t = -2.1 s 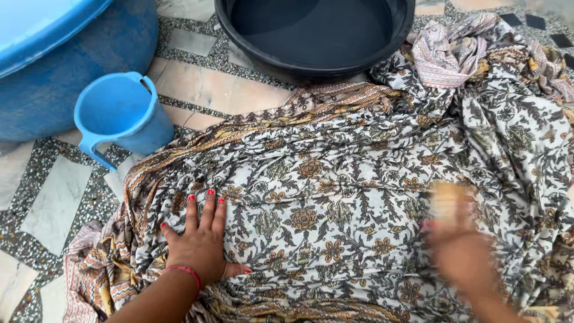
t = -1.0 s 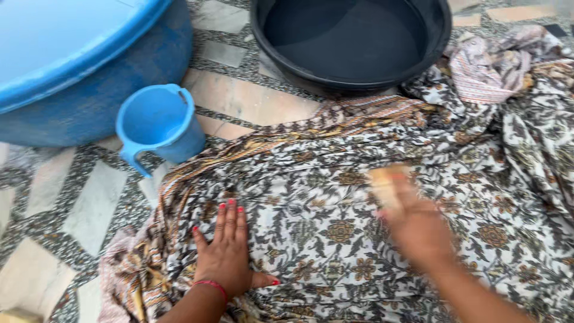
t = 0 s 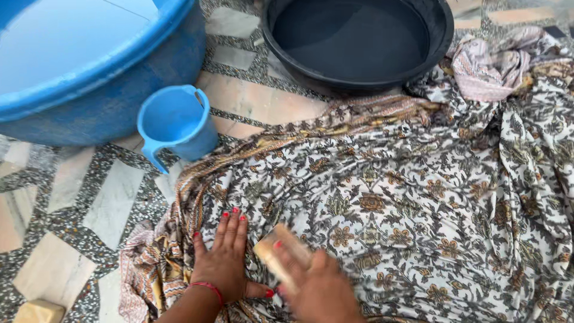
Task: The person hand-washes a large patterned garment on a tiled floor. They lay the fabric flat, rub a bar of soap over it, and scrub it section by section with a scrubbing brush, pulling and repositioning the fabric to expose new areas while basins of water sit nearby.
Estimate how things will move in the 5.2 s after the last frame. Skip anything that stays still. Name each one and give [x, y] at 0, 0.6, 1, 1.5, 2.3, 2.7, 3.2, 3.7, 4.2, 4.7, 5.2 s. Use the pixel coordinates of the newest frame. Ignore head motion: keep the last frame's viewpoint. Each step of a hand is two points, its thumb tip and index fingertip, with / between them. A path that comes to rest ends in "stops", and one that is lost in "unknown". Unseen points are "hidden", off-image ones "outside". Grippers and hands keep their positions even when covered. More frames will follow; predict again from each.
large floral patterned garment: [372, 211] [373, 207] [363, 209] [351, 213] [371, 212] [384, 209] [386, 209] [397, 201] [391, 201] [390, 203] [384, 204]
wooden scrubbing brush: [285, 257] [298, 237] [516, 208] [374, 184] [513, 204] [465, 222] [404, 256] [342, 250] [380, 242] [543, 243] [520, 227]
left hand: [270, 298]/[241, 216] [278, 295]/[244, 214] [273, 295]/[244, 214] [273, 299]/[240, 215] [286, 285]/[251, 211] [309, 217]/[318, 204] [226, 239]/[230, 232] [329, 277]/[317, 212] [326, 277]/[310, 206] [318, 281]/[300, 208] [319, 280]/[301, 208]
right hand: [297, 282]/[294, 238] [304, 268]/[311, 233] [477, 217]/[493, 204] [374, 216]/[378, 180] [472, 213]/[505, 177] [444, 245]/[487, 208] [393, 288]/[421, 234] [347, 273]/[349, 234] [389, 265]/[400, 232] [497, 243]/[539, 218] [482, 229]/[514, 199]

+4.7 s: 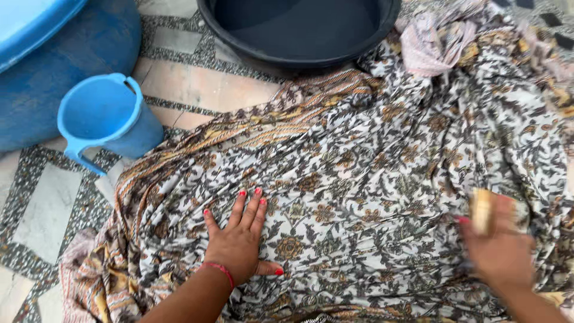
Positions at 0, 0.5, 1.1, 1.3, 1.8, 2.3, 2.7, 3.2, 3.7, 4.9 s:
large floral patterned garment: [350, 188] [344, 190] [344, 185] [343, 185] [344, 189] [345, 182] [356, 186] [363, 197] [369, 191] [350, 191]
wooden scrubbing brush: [491, 215] [471, 202] [464, 183] [400, 175] [488, 190] [398, 174] [399, 184] [450, 267] [406, 202] [273, 238]
left hand: [281, 275]/[260, 201] [282, 274]/[261, 201] [280, 276]/[263, 201] [279, 275]/[261, 201] [277, 276]/[260, 200] [278, 275]/[259, 199] [279, 270]/[263, 198] [296, 286]/[296, 277] [311, 168]/[315, 143] [276, 279]/[243, 206]
right hand: [452, 219]/[488, 192] [437, 207]/[466, 175] [432, 187]/[455, 162] [380, 194]/[401, 164] [449, 186]/[483, 160] [386, 205]/[401, 170] [402, 219]/[423, 179] [463, 297]/[464, 252] [399, 223]/[428, 195] [281, 258]/[284, 211]

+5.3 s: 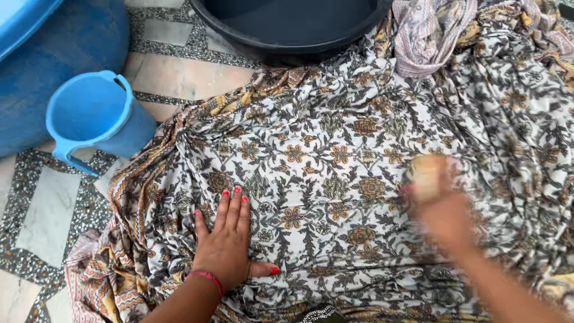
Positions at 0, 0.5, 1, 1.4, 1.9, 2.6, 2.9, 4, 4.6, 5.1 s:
large floral patterned garment: [345, 179] [345, 181] [343, 179] [344, 175] [341, 172] [338, 176] [342, 175] [341, 178] [336, 187] [344, 191]
wooden scrubbing brush: [431, 181] [507, 195] [407, 183] [280, 213] [455, 154] [432, 159] [290, 219] [440, 180] [415, 204] [361, 189]
left hand: [280, 271]/[243, 198] [279, 272]/[244, 195] [278, 274]/[243, 194] [279, 272]/[243, 193] [279, 273]/[243, 195] [276, 274]/[238, 195] [277, 271]/[235, 193] [253, 248]/[222, 204] [222, 243]/[217, 218] [215, 256]/[210, 220]
right hand: [407, 197]/[422, 188] [482, 205]/[498, 170] [395, 209]/[411, 173] [297, 233]/[304, 185] [425, 172]/[443, 164] [412, 195]/[423, 175] [296, 244]/[300, 198] [431, 205]/[468, 169] [404, 225]/[426, 192] [381, 225]/[352, 160]

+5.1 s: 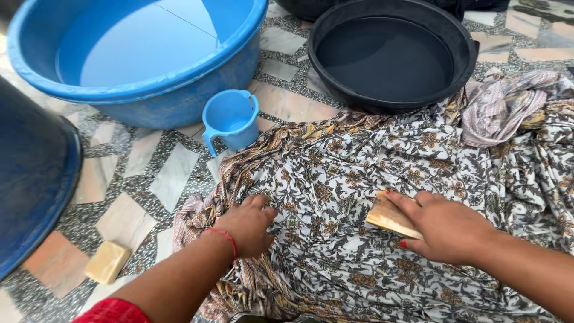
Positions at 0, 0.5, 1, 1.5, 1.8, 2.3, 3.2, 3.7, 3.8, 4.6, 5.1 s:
large floral patterned garment: [381, 215] [388, 210] [373, 205] [366, 191] [350, 204] [352, 205] [359, 199] [369, 208] [371, 204] [357, 199] [355, 202]
wooden scrubbing brush: [396, 216] [382, 229] [354, 218] [316, 238] [433, 147] [377, 182] [410, 169] [402, 220] [356, 223] [312, 253] [391, 194]
left hand: [273, 238]/[273, 212] [329, 262]/[319, 237] [306, 261]/[295, 237] [315, 261]/[294, 245] [310, 272]/[283, 257] [314, 269]/[272, 210] [323, 272]/[294, 217] [321, 271]/[299, 256] [321, 270]/[292, 221] [308, 265]/[276, 198] [312, 270]/[272, 206]
right hand: [406, 247]/[393, 192] [384, 254]/[377, 207] [359, 234]/[355, 206] [321, 251]/[310, 209] [409, 159]/[419, 135] [381, 205]/[380, 182] [401, 187]/[410, 152] [395, 239]/[403, 195] [358, 245]/[359, 202] [339, 244]/[330, 214] [387, 209]/[401, 180]

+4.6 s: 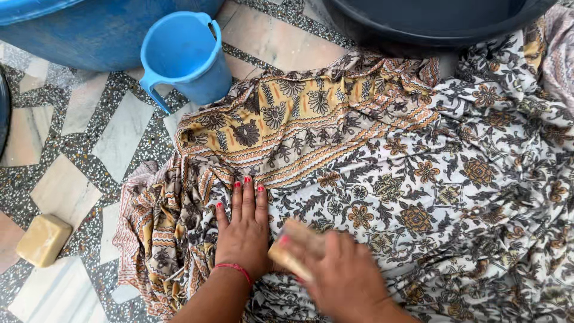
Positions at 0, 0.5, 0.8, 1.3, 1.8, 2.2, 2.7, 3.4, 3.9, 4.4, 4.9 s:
large floral patterned garment: [363, 188] [361, 192] [367, 190] [371, 185] [380, 188] [371, 185] [401, 216] [395, 208] [386, 210] [373, 212] [385, 204]
wooden scrubbing brush: [298, 250] [410, 184] [430, 180] [308, 222] [331, 214] [448, 136] [461, 234] [359, 189] [301, 249] [392, 174] [453, 133]
left hand: [292, 264]/[258, 178] [295, 273]/[253, 187] [296, 275]/[258, 188] [303, 272]/[260, 187] [305, 275]/[262, 190] [299, 272]/[266, 190] [269, 273]/[259, 259] [292, 272]/[248, 190] [286, 273]/[245, 186] [283, 279]/[253, 191] [286, 271]/[255, 188]
right hand: [333, 243]/[326, 203] [401, 203]/[426, 168] [416, 205]/[431, 168] [324, 230]/[338, 200] [341, 231]/[346, 185] [425, 153]/[465, 110] [443, 252]/[471, 203] [360, 208]/[369, 168] [323, 251]/[322, 200] [386, 199]/[409, 167] [434, 156]/[456, 111]

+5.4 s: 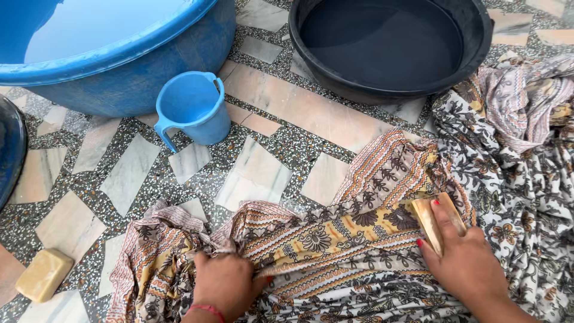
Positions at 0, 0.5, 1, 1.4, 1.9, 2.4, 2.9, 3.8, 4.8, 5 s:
large floral patterned garment: [390, 251] [376, 239] [362, 233] [359, 235] [362, 229] [362, 226] [360, 227] [352, 223] [346, 226] [352, 223]
wooden scrubbing brush: [439, 223] [350, 167] [284, 172] [432, 158] [339, 202] [273, 248] [314, 191] [313, 176] [294, 172] [287, 179]
left hand: [270, 280]/[245, 282] [271, 227]/[271, 221] [277, 278]/[238, 210] [275, 292]/[229, 216] [276, 290]/[237, 210] [275, 294]/[238, 213] [279, 294]/[240, 215] [279, 291]/[229, 214] stops
right hand: [422, 244]/[442, 202] [358, 190]/[370, 155] [283, 200]/[282, 153] [403, 177]/[419, 148] [345, 223]/[343, 190] [296, 263]/[282, 226] [318, 205]/[326, 166] [317, 198]/[318, 165] [299, 189]/[305, 155] [295, 204]/[294, 169]

